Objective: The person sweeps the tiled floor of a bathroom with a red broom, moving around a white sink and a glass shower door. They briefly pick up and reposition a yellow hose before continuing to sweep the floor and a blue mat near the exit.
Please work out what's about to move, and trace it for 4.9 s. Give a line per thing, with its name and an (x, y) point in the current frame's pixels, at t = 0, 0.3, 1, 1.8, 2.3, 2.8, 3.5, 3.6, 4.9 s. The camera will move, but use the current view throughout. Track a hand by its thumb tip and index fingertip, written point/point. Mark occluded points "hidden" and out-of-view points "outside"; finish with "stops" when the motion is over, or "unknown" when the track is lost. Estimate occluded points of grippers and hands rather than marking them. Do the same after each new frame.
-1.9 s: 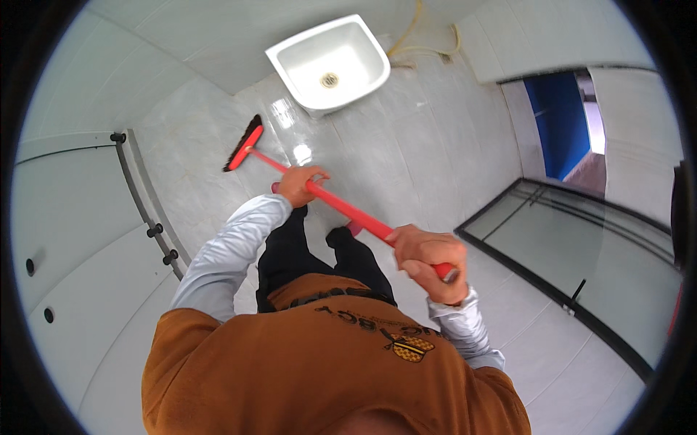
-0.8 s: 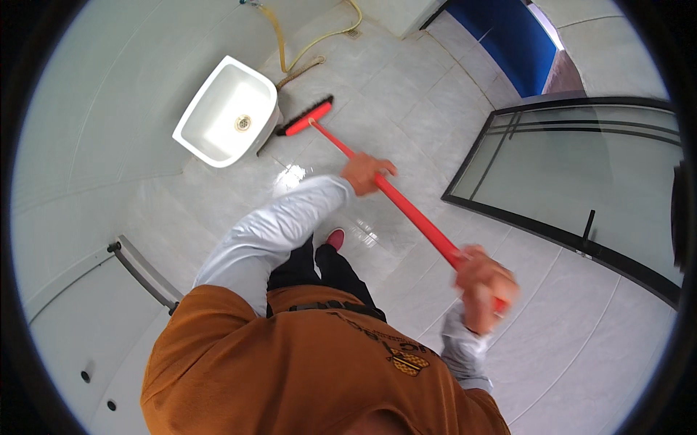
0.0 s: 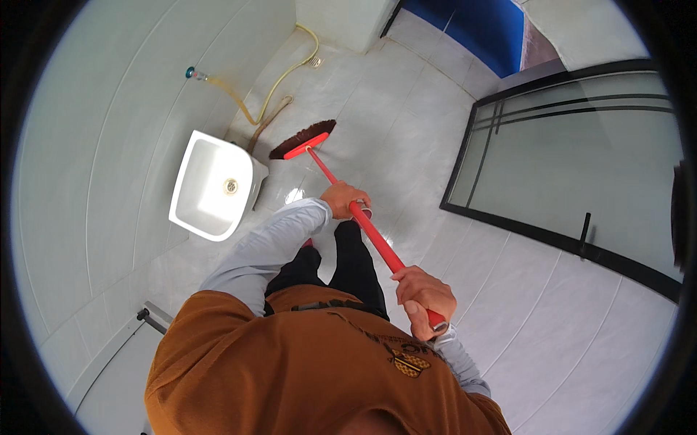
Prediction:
red broom: (340, 190) (360, 143) (453, 79) (425, 23) (454, 36) outside outside outside outside
left hand: (359, 206)/(365, 204) (367, 163)/(372, 160) (447, 117)/(452, 113) (428, 64)/(429, 63) (449, 72)/(448, 65) (368, 21)/(367, 16) (382, 1)/outside outside (405, 19)/(403, 18)
right hand: (405, 301)/(411, 308) (447, 226)/(450, 234) (562, 118)/(559, 137) (522, 17)/(530, 32) (545, 39)/(550, 44) outside outside outside outside

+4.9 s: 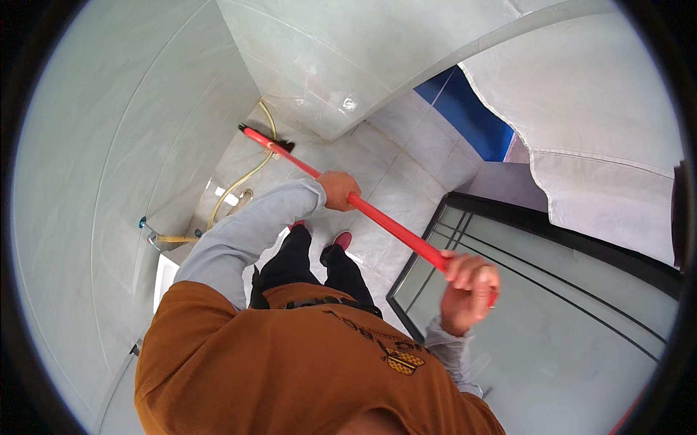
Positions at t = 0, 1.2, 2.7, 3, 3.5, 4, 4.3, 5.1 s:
red broom: (334, 187) (267, 144) (256, 184) (297, 169) (310, 178) (308, 171) (307, 158) (331, 186)
left hand: (358, 207)/(356, 202) (306, 142)/(305, 137) (289, 178)/(290, 173) (346, 170)/(350, 163) (344, 179)/(349, 172) (338, 172)/(343, 166) (331, 166)/(337, 162) (349, 202)/(353, 200)
right hand: (489, 280)/(474, 291) (339, 214)/(354, 226) (337, 253)/(353, 254) (463, 296)/(481, 288) (422, 263)/(446, 268) (425, 251)/(439, 262) (421, 248)/(430, 266) (493, 279)/(482, 288)

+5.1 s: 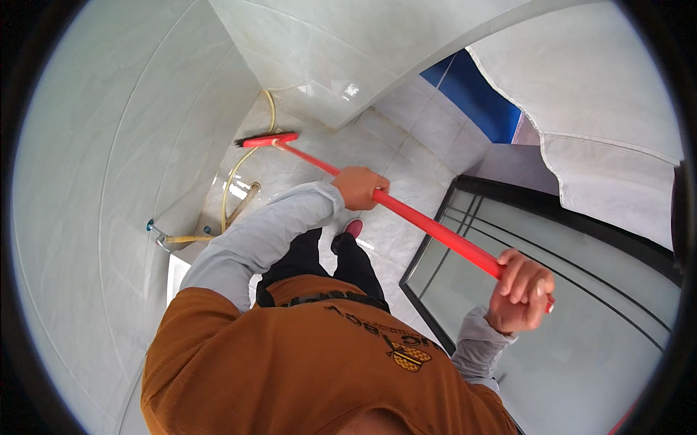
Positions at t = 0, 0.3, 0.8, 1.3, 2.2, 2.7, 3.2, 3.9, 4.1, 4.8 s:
red broom: (355, 183) (342, 183) (366, 215) (434, 229) (476, 254) (461, 232) (517, 223) (607, 162) (628, 157) (641, 145)
pale split door curtain: (588, 125) (588, 125) (588, 125) (588, 125) (588, 125) (588, 125) (588, 125) (620, 126) (648, 168) (656, 177)
left hand: (370, 195)/(374, 193) (358, 197)/(363, 195) (372, 219)/(375, 213) (413, 231)/(427, 214) unknown
right hand: (529, 281)/(518, 290) (479, 274)/(471, 290) (492, 288)/(491, 298) (552, 297)/(542, 310) (522, 250)/(517, 270) (499, 231)/(493, 245) (553, 233)/(543, 239) (622, 182)/(612, 180) (642, 170)/(634, 167) (651, 166)/(645, 165)

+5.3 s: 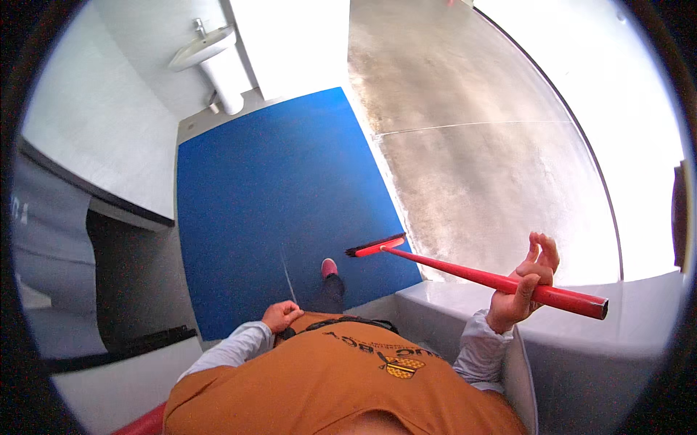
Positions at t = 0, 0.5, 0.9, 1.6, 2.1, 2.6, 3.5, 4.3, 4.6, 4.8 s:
red broom: (449, 268) (459, 142) (428, 99) (317, 58) (362, 40) (332, 50) (338, 67) (378, 28) (281, 92) (230, 165)
left hand: (302, 314)/(298, 315) (366, 209)/(369, 194) (400, 142)/(408, 133) (309, 95)/(306, 92) (381, 61)/(382, 61) (339, 74)/(339, 71) (348, 91)/(346, 89) (404, 40)/(405, 39) (297, 105)/(293, 103) (245, 188)/(242, 187)
right hand: (535, 273)/(521, 270) (549, 161)/(539, 175) (508, 40)/(499, 55) (360, 14)/(365, 19) (384, 3)/(384, 5) (375, 19)/(373, 21) (383, 27)/(381, 30) outside (316, 23)/(317, 28) (248, 101)/(250, 104)

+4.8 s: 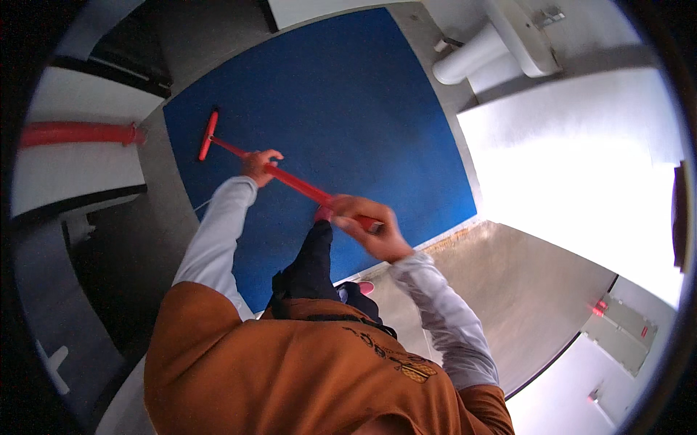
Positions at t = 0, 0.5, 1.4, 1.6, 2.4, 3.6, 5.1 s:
red broom: (272, 171) (331, 106) (438, 26) outside outside (438, 99) (550, 111)
left hand: (277, 167)/(280, 160) (403, 175)/(409, 169) (450, 137)/(465, 130) (399, 77)/(403, 72) (416, 32)/(424, 31) (382, 117)/(387, 117) (521, 117)/(527, 105)
right hand: (343, 229)/(344, 225) (466, 225)/(479, 243) (568, 57)/(575, 73) (514, 34)/(512, 30) outside (457, 158)/(454, 164) (387, 188)/(388, 189)

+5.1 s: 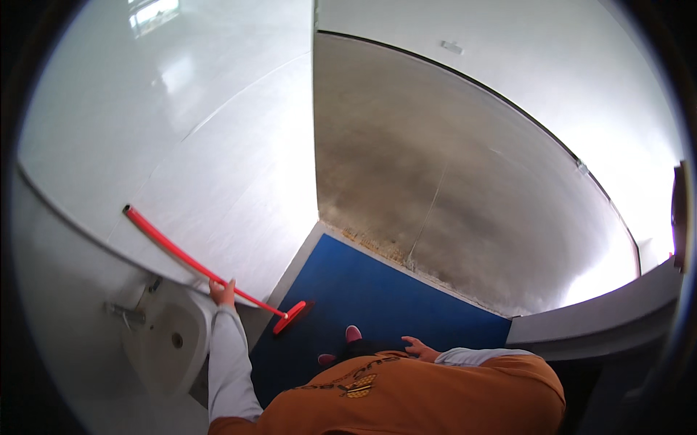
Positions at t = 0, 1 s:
left hand: (232, 280)/(212, 277) (341, 367)/(345, 361)
right hand: (404, 358)/(400, 353) (441, 411)/(445, 410)

